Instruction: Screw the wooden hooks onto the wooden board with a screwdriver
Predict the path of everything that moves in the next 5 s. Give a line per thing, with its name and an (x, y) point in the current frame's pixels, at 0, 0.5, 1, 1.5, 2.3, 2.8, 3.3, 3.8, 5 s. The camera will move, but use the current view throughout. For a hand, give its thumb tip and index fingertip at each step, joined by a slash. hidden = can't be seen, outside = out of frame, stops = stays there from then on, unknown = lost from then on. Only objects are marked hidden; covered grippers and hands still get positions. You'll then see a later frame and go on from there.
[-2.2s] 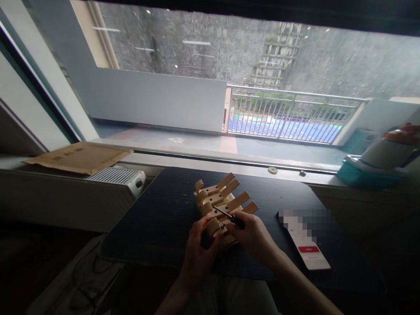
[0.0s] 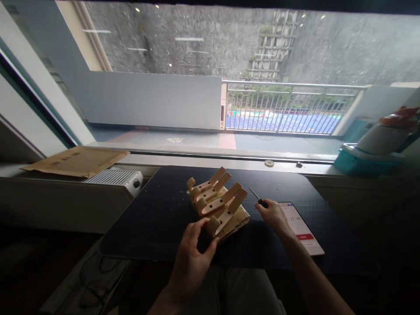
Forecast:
wooden board with hooks: (219, 207) (216, 205) (216, 205) (220, 218) (208, 222) (209, 222) (209, 221) (211, 218) (214, 221)
black-handled screwdriver: (259, 199) (256, 202) (251, 214) (256, 217) stops
left hand: (214, 233)/(210, 218) (182, 205)/(179, 198) (163, 203)/(169, 202) (197, 206)/(194, 197) (199, 210)/(200, 208) stops
right hand: (259, 201)/(259, 207) (259, 208)/(257, 201) (258, 220)/(253, 213) (242, 248)/(247, 221) (249, 236)/(251, 228) (250, 236)/(250, 229) (256, 217)/(249, 210) (243, 218)/(228, 212) (237, 216)/(248, 226)

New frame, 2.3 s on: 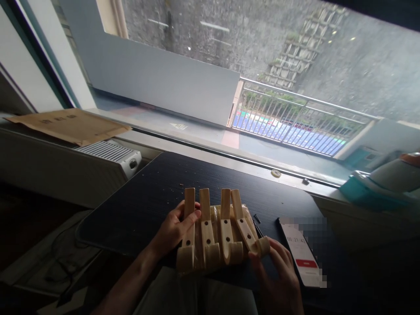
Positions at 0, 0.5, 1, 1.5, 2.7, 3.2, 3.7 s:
wooden board with hooks: (217, 234) (216, 233) (217, 232) (218, 228) (217, 230) (218, 224) (210, 220)
left hand: (201, 212)/(201, 209) (200, 213)/(199, 210) (201, 214)/(200, 210) (200, 215)/(199, 209) (201, 213)/(199, 207) (177, 224)/(167, 202) (175, 220)/(176, 203)
right hand: (253, 254)/(256, 245) (254, 255)/(256, 246) (266, 234)/(256, 223) (250, 232)/(233, 221) (242, 227)/(251, 241) (253, 200)/(251, 191) (243, 227)/(236, 218)

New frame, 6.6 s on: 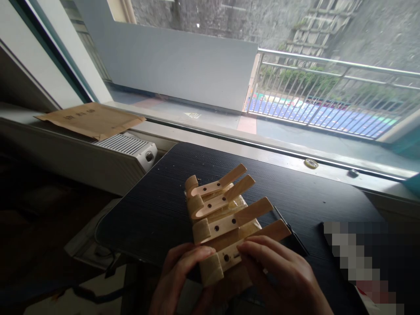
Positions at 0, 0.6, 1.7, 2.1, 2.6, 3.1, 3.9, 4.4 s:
small black screw: (237, 256) hidden hidden hidden (224, 258) (221, 267) (215, 284) (215, 284)
left hand: (209, 279)/(206, 252) (209, 278)/(206, 252) (208, 278)/(206, 252) (207, 278)/(205, 253) (209, 276)/(207, 251) (208, 277)/(206, 253) (202, 291)/(191, 260) (209, 309)/(231, 305)
right hand: (247, 259)/(237, 250) (231, 265)/(224, 265) (234, 265)/(224, 270) (228, 265)/(230, 272) (229, 264)/(222, 264) (228, 262)/(229, 275) (273, 263)/(259, 244) (293, 240)/(290, 229)

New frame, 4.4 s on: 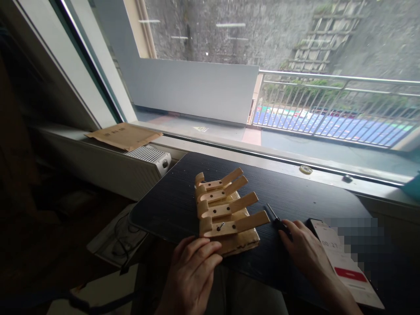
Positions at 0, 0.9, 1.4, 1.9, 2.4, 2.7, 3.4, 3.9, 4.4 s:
wooden board with hooks: (227, 214) (227, 214) (223, 213) (221, 212) (220, 212) stops
black-handled screwdriver: (280, 224) (256, 231) (254, 226) (243, 235) (230, 245) (228, 244) (224, 222) (219, 218) (218, 218)
small black screw: (220, 227) (220, 227) (220, 227) (220, 227) (220, 227) (202, 224) hidden hidden hidden
left hand: (208, 262)/(223, 260) (188, 247)/(185, 235) (193, 233)/(191, 217) (191, 262)/(199, 246) (212, 266)/(212, 237) (216, 263)/(212, 232) (214, 256)/(212, 226) stops
right hand: (281, 231)/(280, 224) (274, 251)/(265, 235) (268, 238)/(261, 226) unknown

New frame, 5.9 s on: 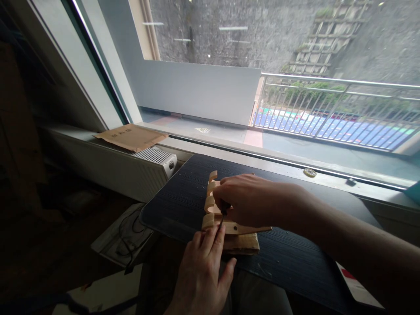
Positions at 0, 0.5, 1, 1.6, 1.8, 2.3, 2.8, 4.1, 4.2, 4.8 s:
wooden board with hooks: (231, 226) (230, 228) (231, 226) (231, 226) (233, 214) (263, 220) (262, 217) (265, 220) stops
black-handled screwdriver: (224, 209) (223, 212) (219, 204) (222, 202) (246, 203) (304, 230) (327, 267) (317, 252) (316, 250) (312, 236)
left hand: (228, 255)/(225, 227) (229, 257)/(226, 229) (231, 257)/(225, 226) (229, 255)/(226, 226) (217, 250)/(227, 226) (250, 254)/(258, 232) (253, 249)/(261, 231) (244, 235)/(252, 222) (242, 229)/(246, 215) (241, 230)/(245, 218)
right hand: (233, 212)/(225, 213) (231, 213)/(229, 214) (226, 209)/(226, 210) (224, 210)/(230, 213) (253, 207)/(245, 205) (312, 235)/(300, 225) (339, 283)/(331, 265) unknown

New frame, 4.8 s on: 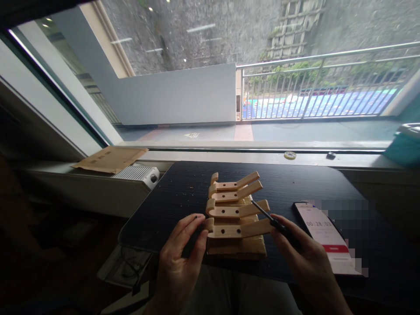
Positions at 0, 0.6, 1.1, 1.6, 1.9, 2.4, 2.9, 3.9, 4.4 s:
black-handled screwdriver: (276, 223) (285, 232) (284, 238) (283, 238) (283, 238) (263, 243) (243, 236) (227, 221) (215, 221)
left hand: (201, 233)/(205, 220) (223, 224)/(228, 219) (221, 228)/(227, 231) (224, 231)/(228, 233) (224, 232)/(228, 236) (219, 229)/(235, 223) (217, 227)/(233, 202) (206, 237)/(200, 213) (216, 236)/(214, 225)
right hand: (275, 232)/(273, 217) (287, 244)/(283, 231) (286, 247)/(281, 236) (286, 248)/(280, 237) (285, 248)/(280, 237) (274, 257)/(262, 248) (252, 248)/(239, 242) (235, 221)/(237, 233) (231, 215)/(226, 231)

